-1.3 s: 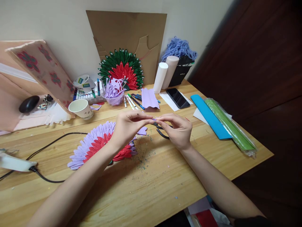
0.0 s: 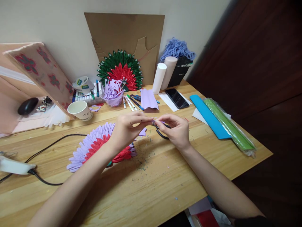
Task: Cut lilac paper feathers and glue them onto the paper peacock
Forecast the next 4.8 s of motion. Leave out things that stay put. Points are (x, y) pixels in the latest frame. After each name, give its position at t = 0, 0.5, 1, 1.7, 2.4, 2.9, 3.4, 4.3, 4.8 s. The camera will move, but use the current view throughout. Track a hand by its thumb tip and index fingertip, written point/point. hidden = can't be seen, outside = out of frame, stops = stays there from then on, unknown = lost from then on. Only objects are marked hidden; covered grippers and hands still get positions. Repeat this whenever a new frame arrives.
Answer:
small lilac paper feather: (153, 122) (154, 121) (154, 122) (154, 123) (152, 123) (153, 122) (146, 120) (145, 123) (148, 121)
left hand: (151, 123)/(158, 120) (151, 124)/(157, 119) (150, 125)/(157, 122) (154, 127)/(155, 123) (152, 123)/(149, 123) (152, 120)/(149, 110) (152, 122)/(148, 111) (149, 125)/(150, 116) (149, 126)/(149, 116)
right hand: (156, 123)/(157, 122) (156, 123)/(157, 122) (156, 123)/(157, 122) (156, 125)/(155, 125) (157, 126)/(155, 124) (158, 124)/(156, 119) (153, 124)/(152, 122) (151, 124)/(150, 123) (154, 120)/(153, 120)

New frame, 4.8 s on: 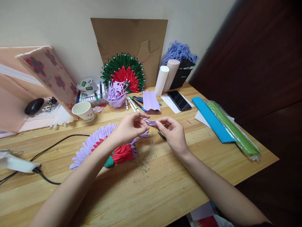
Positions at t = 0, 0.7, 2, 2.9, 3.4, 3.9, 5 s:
left hand: (151, 128)/(152, 118) (153, 123)/(151, 127) (150, 119)/(150, 120) (150, 118)/(151, 119) (152, 119)/(152, 119) (151, 119)/(152, 118) (151, 121)/(151, 127)
right hand: (156, 122)/(156, 122) (155, 123)/(155, 121) (157, 127)/(156, 123) (157, 126)/(156, 124) (159, 124)/(158, 123) (160, 125)/(160, 121) (161, 132)/(158, 127)

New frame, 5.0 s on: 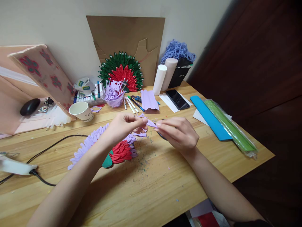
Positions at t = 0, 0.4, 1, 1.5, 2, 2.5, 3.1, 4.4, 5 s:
left hand: (149, 120)/(149, 126) (149, 119)/(150, 120) (146, 119)/(148, 118) (146, 124)/(149, 122) (145, 121)/(148, 121) (141, 117)/(142, 117) (148, 124)/(151, 123) (145, 121)/(146, 120) (139, 116)/(139, 116)
right hand: (159, 131)/(156, 126) (155, 125)/(155, 121) (156, 124)/(155, 123) (154, 126)/(154, 125) (155, 125)/(155, 125) (157, 123)/(156, 123) (155, 126)/(154, 126) (156, 124)/(155, 124) (157, 122)/(157, 122)

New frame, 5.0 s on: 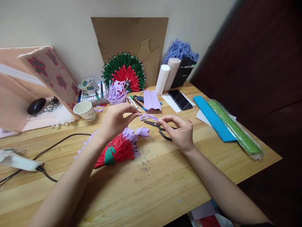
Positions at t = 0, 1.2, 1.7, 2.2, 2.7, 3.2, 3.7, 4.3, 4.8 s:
small lilac paper feather: (149, 117) (10, 197) outside outside outside outside outside outside (16, 200)
white hot glue gun: (21, 162) (21, 162) (16, 169) (5, 197) (1, 201) (1, 199) (3, 197) outside outside
left hand: (142, 115)/(141, 115) outside/(12, 193) outside outside outside outside outside outside outside/(16, 200)
right hand: (160, 121)/(159, 121) (63, 160)/(64, 157) (10, 186)/(18, 183) outside/(7, 213) outside/(5, 217) (1, 214)/(19, 211) (3, 212)/(20, 210) outside/(7, 182) (37, 193)/(28, 190)

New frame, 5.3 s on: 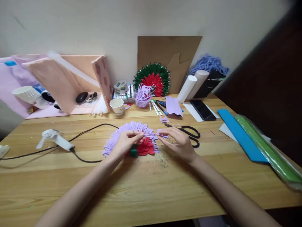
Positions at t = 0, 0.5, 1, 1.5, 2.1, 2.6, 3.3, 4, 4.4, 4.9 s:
small lilac paper feather: (149, 135) (153, 141) (155, 138) stops
left hand: (145, 134)/(145, 136) (149, 141)/(148, 142) (152, 136)/(151, 138) (152, 137)/(151, 140) (152, 134)/(153, 146) (153, 137)/(151, 142) (153, 138)/(152, 142) (151, 134)/(148, 139) (150, 135)/(148, 137) (150, 136)/(152, 137)
right hand: (161, 138)/(158, 135) (159, 144)/(156, 142) (163, 141)/(160, 138) (163, 141)/(160, 140) (164, 143)/(161, 142) (165, 142)/(163, 138) (162, 142)/(159, 141) stops

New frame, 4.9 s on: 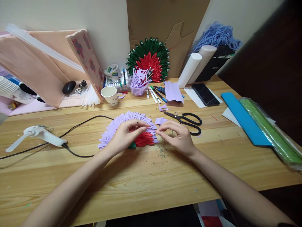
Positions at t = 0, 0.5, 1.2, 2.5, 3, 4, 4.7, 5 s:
left hand: (147, 128)/(150, 128) (146, 132)/(152, 131) (146, 131)/(149, 129) (142, 132)/(145, 130) (142, 131)/(145, 130) (146, 132)/(148, 130) (142, 130)/(144, 130) (139, 126)/(141, 125)

